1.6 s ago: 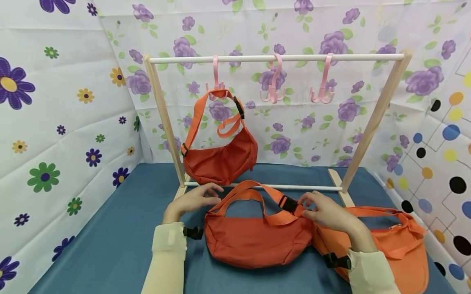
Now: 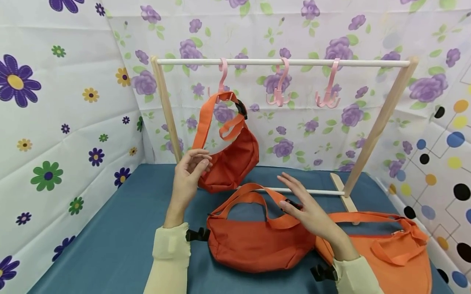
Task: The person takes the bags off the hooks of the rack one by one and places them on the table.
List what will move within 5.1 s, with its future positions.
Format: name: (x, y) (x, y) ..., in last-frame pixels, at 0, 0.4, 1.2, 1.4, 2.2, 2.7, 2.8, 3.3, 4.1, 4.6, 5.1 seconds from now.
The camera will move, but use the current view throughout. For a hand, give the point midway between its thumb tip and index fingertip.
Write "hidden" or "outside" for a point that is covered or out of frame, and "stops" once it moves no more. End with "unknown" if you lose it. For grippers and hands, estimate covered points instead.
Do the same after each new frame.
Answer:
left hand: (206, 156) (205, 154) (204, 150) (207, 149) (216, 135) (214, 123) (214, 122) (211, 112) (215, 94) (218, 81) (220, 69)
right hand: (276, 188) (274, 187) (268, 172) (267, 171) (267, 157) (261, 146) (260, 146) (247, 138) (245, 122) (243, 115) (239, 109)

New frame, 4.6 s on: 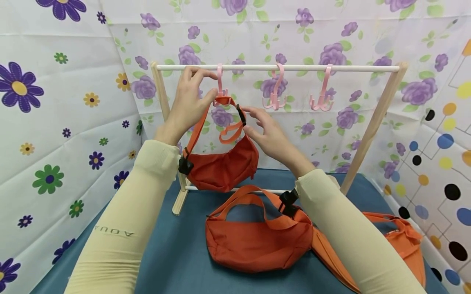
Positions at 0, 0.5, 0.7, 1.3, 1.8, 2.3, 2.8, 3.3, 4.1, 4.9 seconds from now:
dark orange shoulder bag: (223, 167) (223, 167) (223, 167) (223, 167) (224, 165) (221, 168) (222, 161) (227, 172) (226, 181) (227, 183)
left hand: (215, 85) (218, 74) (218, 71) (221, 72) (222, 72) (222, 73) (222, 74) (222, 73) (223, 71) (205, 115)
right hand: (239, 119) (236, 113) (236, 112) (233, 110) (233, 108) (232, 108) (229, 100) (223, 95) (221, 101) (222, 102)

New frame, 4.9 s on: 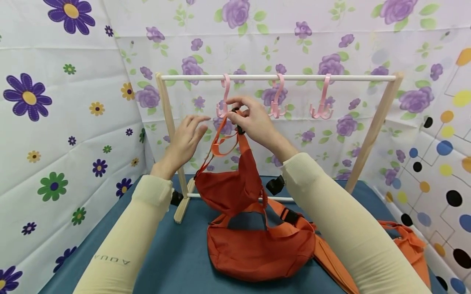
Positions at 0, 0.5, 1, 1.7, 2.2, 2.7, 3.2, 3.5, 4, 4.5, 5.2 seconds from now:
dark orange shoulder bag: (230, 188) (232, 189) (231, 190) (221, 188) (208, 189) (198, 186) (191, 188) (188, 191) (182, 198) (177, 204) (168, 216)
left hand: (208, 123) (207, 159) (200, 170) (185, 157) (170, 152) (156, 145) (148, 147) (148, 148) (145, 154) (143, 163) (135, 179)
right hand: (224, 110) (225, 112) (230, 111) (249, 124) (248, 138) (247, 161) (242, 164) (238, 170) (231, 180) (225, 184) (215, 191)

